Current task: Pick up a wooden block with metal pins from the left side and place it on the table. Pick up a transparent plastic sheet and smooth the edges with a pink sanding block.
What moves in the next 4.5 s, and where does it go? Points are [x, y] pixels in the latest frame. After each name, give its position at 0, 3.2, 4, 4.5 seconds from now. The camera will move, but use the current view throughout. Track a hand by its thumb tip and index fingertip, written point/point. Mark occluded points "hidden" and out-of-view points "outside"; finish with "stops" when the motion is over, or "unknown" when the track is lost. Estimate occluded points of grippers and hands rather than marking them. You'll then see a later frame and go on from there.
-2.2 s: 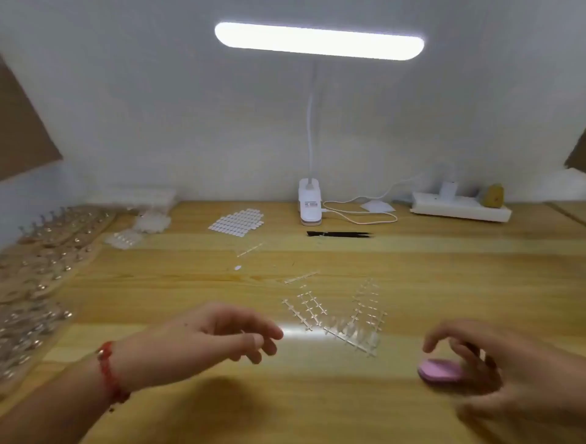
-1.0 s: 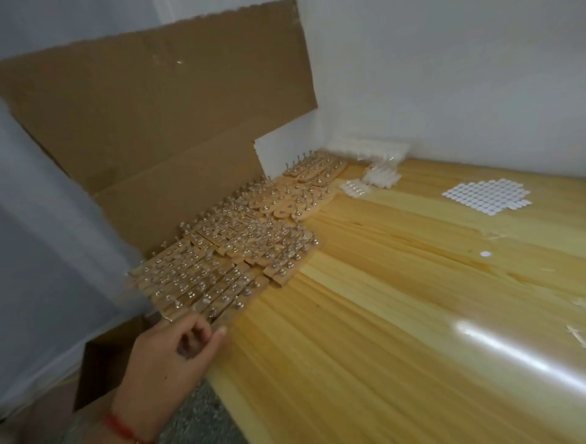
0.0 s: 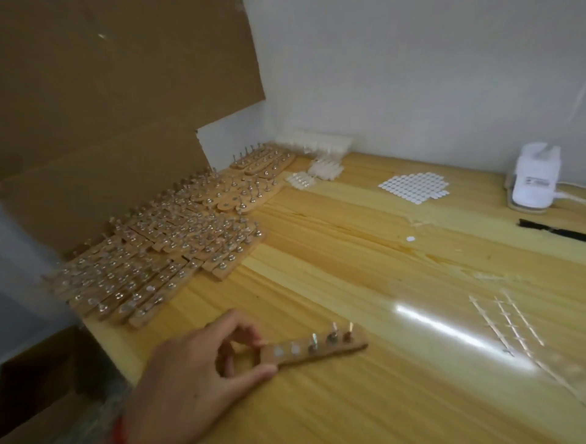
small metal pin: hidden outside [497, 350] hidden

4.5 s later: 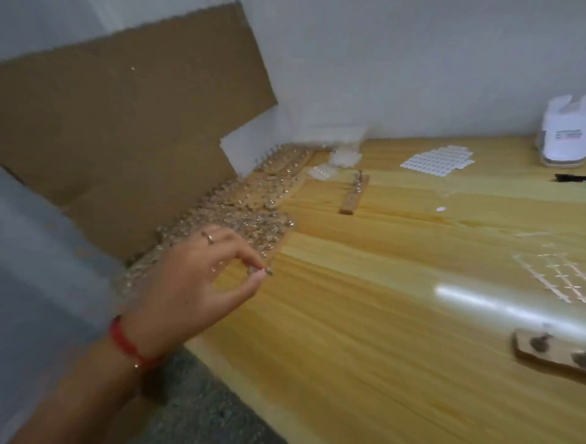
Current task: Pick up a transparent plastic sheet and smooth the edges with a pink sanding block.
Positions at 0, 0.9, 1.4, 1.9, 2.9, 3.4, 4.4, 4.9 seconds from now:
wooden block with five metal pins: [563, 354] [563, 354] [563, 354] [563, 354] outside outside outside outside
transparent plastic strip of nail tips: outside outside outside outside outside outside [579, 226] [541, 222]

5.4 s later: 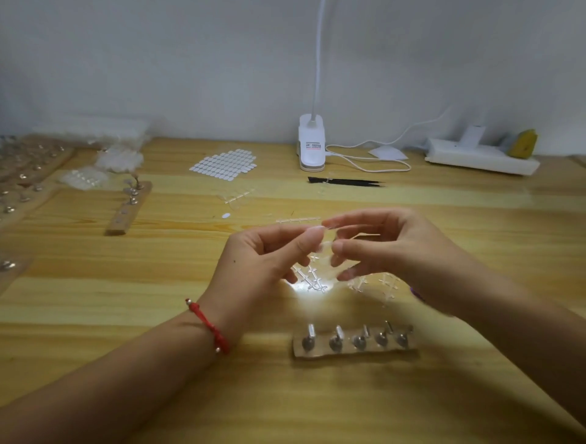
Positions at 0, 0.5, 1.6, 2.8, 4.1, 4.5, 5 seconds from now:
pink and purple sanding block: hidden hidden hidden [393, 225] [345, 253] [335, 267] [335, 271]
transparent plastic strip of nail tips: [328, 245] [355, 287] [357, 266] [341, 282] stops
single transparent nail tip: hidden hidden [331, 231] [319, 239] [325, 247] [329, 256] [328, 265]
left hand: [323, 237]/[329, 235] [342, 251]/[344, 256] [328, 233]/[330, 246] [319, 244]/[306, 254] [326, 238]/[310, 278] [323, 249]/[310, 288] [325, 257]/[312, 294]
right hand: [337, 253]/[320, 233] [348, 244]/[337, 251] [348, 232]/[337, 235] [412, 234]/[383, 202] [342, 254]/[322, 241] [339, 275]/[322, 244] [348, 272]/[318, 248]

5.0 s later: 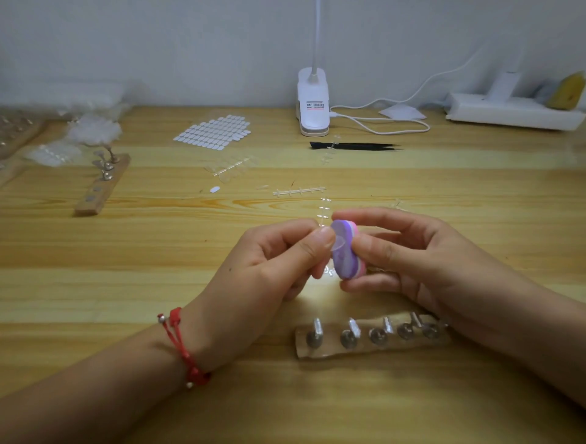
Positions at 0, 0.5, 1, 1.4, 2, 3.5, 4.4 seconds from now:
pink and purple sanding block: [347, 249] [347, 253] [420, 230] [379, 202] outside [386, 225] [392, 227]
single transparent nail tip: [337, 242] [339, 243] [296, 200] [293, 196] [287, 196] [380, 208] [386, 225]
left hand: [332, 231]/[317, 280] [333, 235]/[321, 281] [291, 199]/[284, 238] [285, 195]/[280, 234] [279, 194]/[274, 233] [374, 202]/[372, 245] [384, 217]/[375, 257]
right hand: [365, 250]/[324, 221] [365, 256]/[327, 231] [433, 224]/[390, 194] [387, 201]/[355, 186] [428, 418]/[405, 409] [408, 214]/[374, 191] [397, 213]/[366, 198]

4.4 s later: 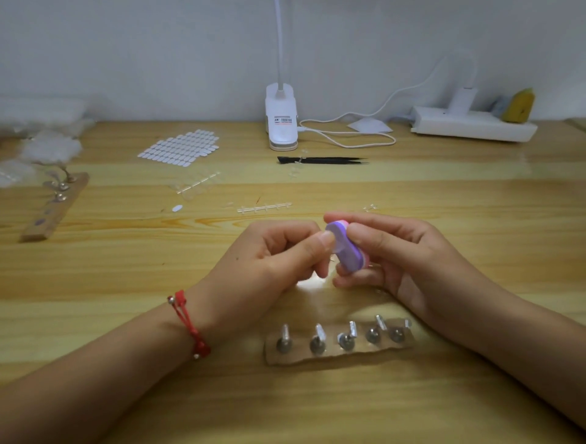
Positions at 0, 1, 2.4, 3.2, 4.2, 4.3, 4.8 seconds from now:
pink and purple sanding block: [346, 246] [335, 251] [333, 250] [335, 267] [346, 234] [339, 253] [336, 251]
single transparent nail tip: [338, 245] [328, 235] [323, 235] [320, 234] [331, 250] [322, 241] [326, 247]
left hand: [337, 237]/[328, 278] [326, 223]/[320, 272] [321, 224]/[298, 265] [319, 221]/[295, 264] [327, 234]/[304, 276] [321, 228]/[298, 269] [321, 233]/[299, 276]
right hand: [348, 233]/[322, 217] [349, 239]/[334, 228] [348, 237]/[324, 212] [339, 263]/[321, 234] [363, 232]/[335, 216] [354, 242]/[331, 223] [347, 242]/[327, 224]

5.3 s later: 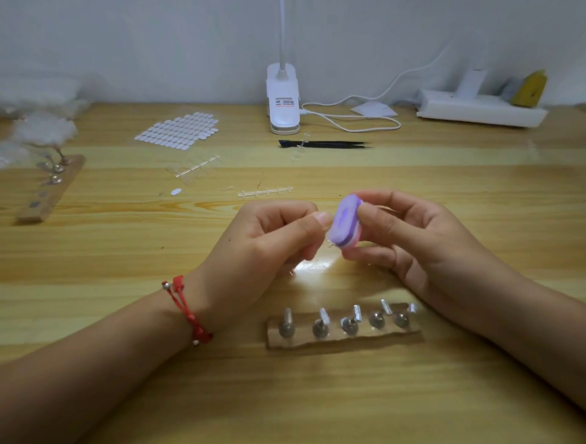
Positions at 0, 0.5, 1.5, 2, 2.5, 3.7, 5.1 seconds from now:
pink and purple sanding block: [345, 222] [349, 213] [350, 232] [349, 235] [348, 232] [347, 256] [330, 241]
single transparent nail tip: [331, 232] [332, 234] [329, 219] [334, 225] [332, 224] [332, 237] [319, 225]
left hand: [327, 215]/[304, 260] [328, 216]/[308, 258] [324, 206]/[315, 254] [329, 209]/[320, 259] [329, 208]/[320, 258] [331, 207]/[315, 253] [320, 200]/[301, 242]
right hand: [359, 220]/[348, 206] [359, 212]/[345, 196] [359, 219]/[335, 208] [358, 226]/[331, 215] [354, 225]/[335, 214] [361, 237]/[337, 229] [353, 225]/[331, 210]

